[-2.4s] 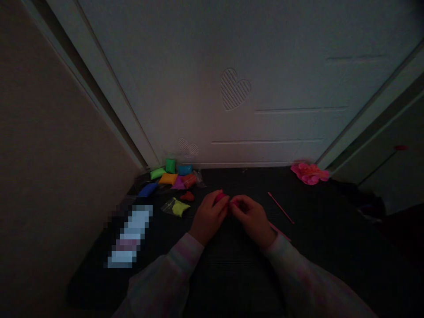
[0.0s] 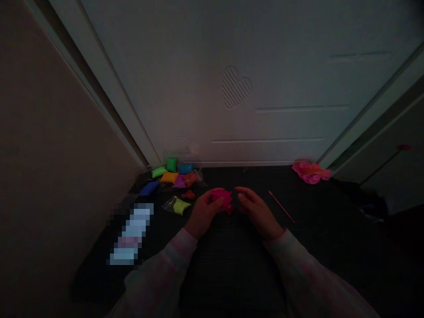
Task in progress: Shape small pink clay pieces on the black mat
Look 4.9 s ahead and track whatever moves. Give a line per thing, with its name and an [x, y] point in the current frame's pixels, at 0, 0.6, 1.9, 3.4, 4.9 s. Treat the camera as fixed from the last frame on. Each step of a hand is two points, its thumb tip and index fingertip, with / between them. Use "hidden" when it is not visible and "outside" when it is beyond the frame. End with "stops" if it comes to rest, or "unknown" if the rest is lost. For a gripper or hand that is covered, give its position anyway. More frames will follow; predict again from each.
right hand: [237, 195]/[234, 190] [231, 205]/[228, 201] [234, 200]/[233, 200] [250, 188]/[248, 192] [229, 208]/[226, 201]

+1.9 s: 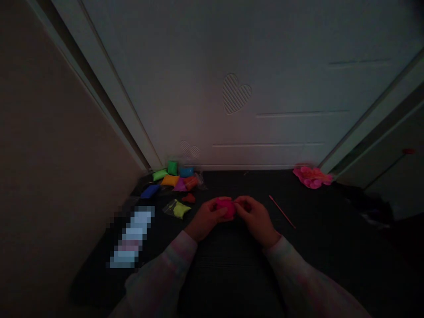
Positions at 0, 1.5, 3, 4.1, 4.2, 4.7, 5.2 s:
large pink clay lump: [225, 208] [215, 201] [224, 201] [214, 197] [214, 197] [217, 198] [225, 208]
left hand: [228, 209]/[229, 200] [219, 205]/[219, 194] [224, 206]/[226, 192] [217, 201]/[217, 190] [218, 202]/[217, 190] [211, 198]/[214, 189] [220, 208]/[227, 198]
right hand: [234, 205]/[233, 204] [250, 193]/[248, 197] [229, 212]/[226, 205] [248, 194]/[248, 195] [248, 195]/[249, 194] [240, 204]/[242, 192] [231, 209]/[230, 205]

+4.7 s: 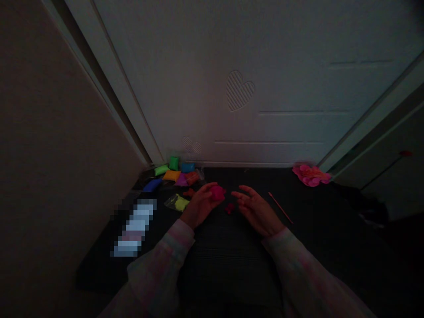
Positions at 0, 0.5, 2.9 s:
large pink clay lump: [217, 193] [225, 202] hidden
left hand: [212, 193]/[215, 184] [221, 202]/[228, 192] [214, 152]/[229, 146]
right hand: [240, 198]/[242, 188] [231, 203]/[230, 199] [225, 155]/[220, 136]

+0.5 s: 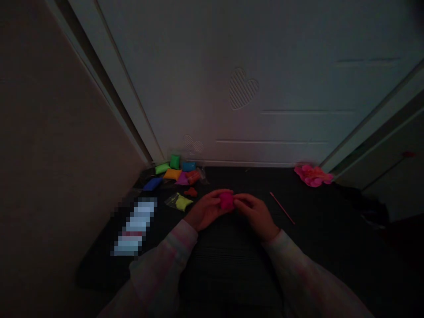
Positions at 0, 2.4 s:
left hand: [222, 201]/[229, 192] [217, 151]/[232, 145]
right hand: [233, 203]/[232, 199] [227, 154]/[222, 135]

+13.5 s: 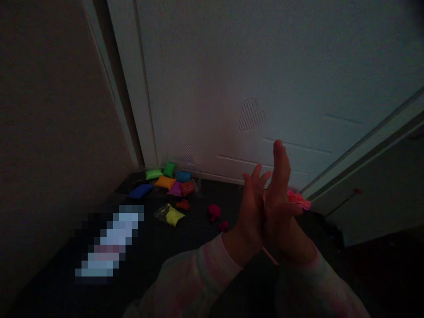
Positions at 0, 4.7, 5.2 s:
left hand: [241, 173]/[257, 163] [215, 167]/[235, 155] [218, 173]/[244, 165]
right hand: [267, 201]/[281, 156] [266, 184]/[248, 146] [266, 172]/[257, 149]

